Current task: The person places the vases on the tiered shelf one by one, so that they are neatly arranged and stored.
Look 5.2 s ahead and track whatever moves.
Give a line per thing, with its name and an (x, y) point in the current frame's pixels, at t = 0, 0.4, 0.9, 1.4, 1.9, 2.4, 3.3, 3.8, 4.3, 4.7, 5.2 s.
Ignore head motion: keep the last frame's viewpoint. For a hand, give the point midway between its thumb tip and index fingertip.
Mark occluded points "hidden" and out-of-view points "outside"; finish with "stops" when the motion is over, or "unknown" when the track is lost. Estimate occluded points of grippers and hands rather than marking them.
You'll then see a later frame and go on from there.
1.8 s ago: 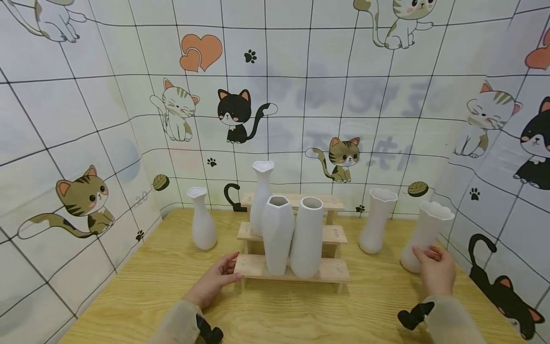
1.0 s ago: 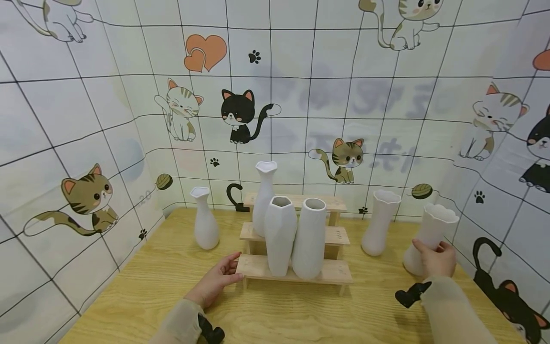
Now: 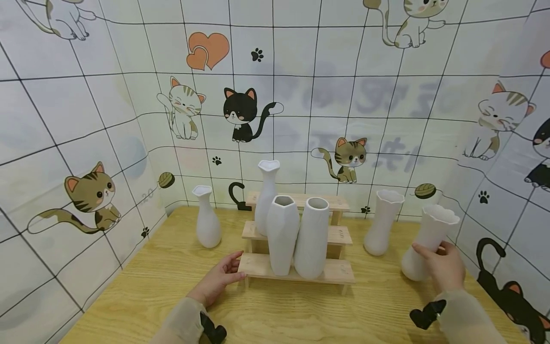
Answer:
white vase with wide scalloped rim: (429, 241) (426, 241) (417, 236) (399, 222) (378, 211) (362, 204) (343, 199) (337, 197) (332, 196) (329, 196) (326, 195)
right hand: (432, 240) (429, 239) (417, 235) (399, 222) (378, 211) (363, 204) (344, 199) (338, 199) (333, 198) stops

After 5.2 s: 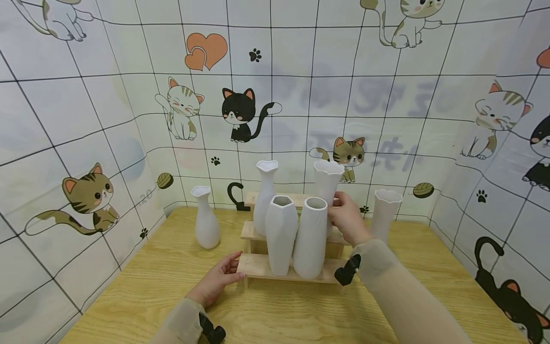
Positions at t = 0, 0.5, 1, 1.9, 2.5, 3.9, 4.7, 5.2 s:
right hand: (328, 200) (327, 200) (329, 201) (378, 216) (396, 217) (385, 220) (390, 220) (392, 217)

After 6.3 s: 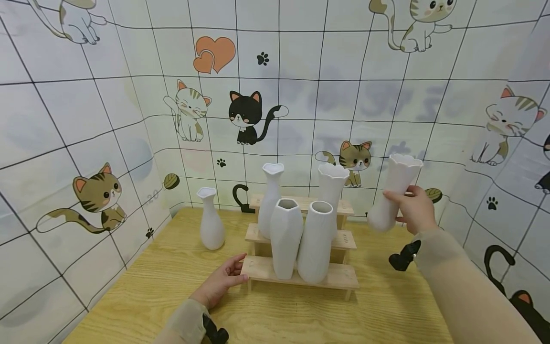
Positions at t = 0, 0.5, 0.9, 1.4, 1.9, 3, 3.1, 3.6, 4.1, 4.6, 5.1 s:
white vase with wide wavy rim: (393, 193) (384, 177) (371, 170) (356, 170) (350, 169) (341, 164) stops
right hand: (397, 187) (386, 170) (374, 163) (359, 164) (354, 164) (347, 167) stops

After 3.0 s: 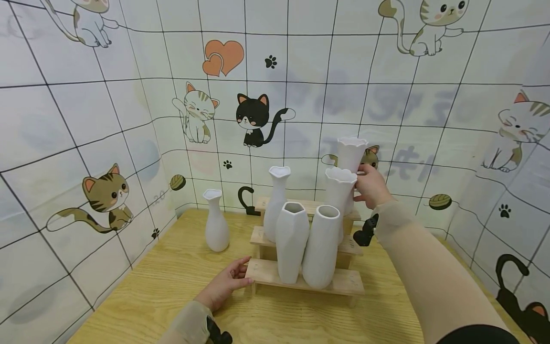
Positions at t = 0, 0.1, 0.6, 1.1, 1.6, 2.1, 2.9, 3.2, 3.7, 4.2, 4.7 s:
right hand: (354, 171) (354, 171) (353, 171) (352, 170) (353, 171) (354, 172) (376, 207) (372, 232) (366, 265) (360, 277) (361, 280)

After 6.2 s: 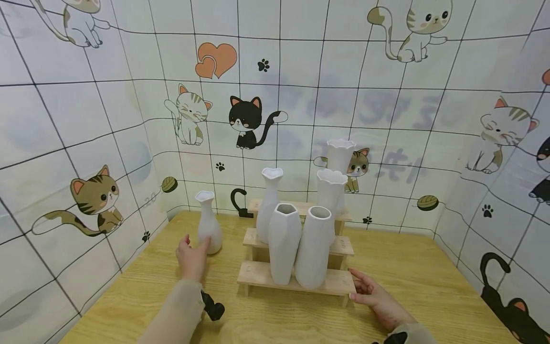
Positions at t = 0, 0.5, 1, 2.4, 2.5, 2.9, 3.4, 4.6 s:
small white narrow-necked bulb vase: (208, 224) (208, 223) (208, 222) (209, 223) (208, 223) (210, 216) (214, 206) (225, 185)
left hand: (201, 235) (209, 230) (211, 228) (212, 230) (212, 229) (215, 223) (219, 214) (231, 192)

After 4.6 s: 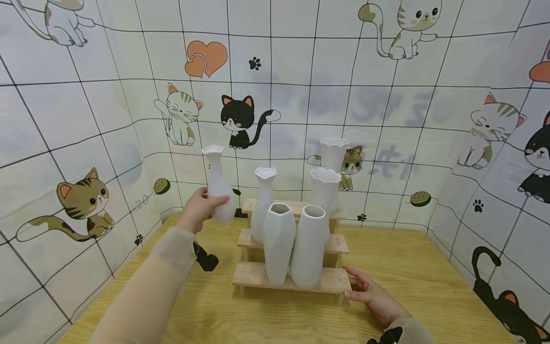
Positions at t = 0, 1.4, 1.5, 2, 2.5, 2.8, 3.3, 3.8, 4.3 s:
small white narrow-necked bulb vase: (218, 185) (238, 172) (239, 171) (245, 170) (252, 170) (253, 170) (256, 170) stops
left hand: (224, 192) (243, 179) (244, 179) (250, 178) (256, 179) (258, 180) stops

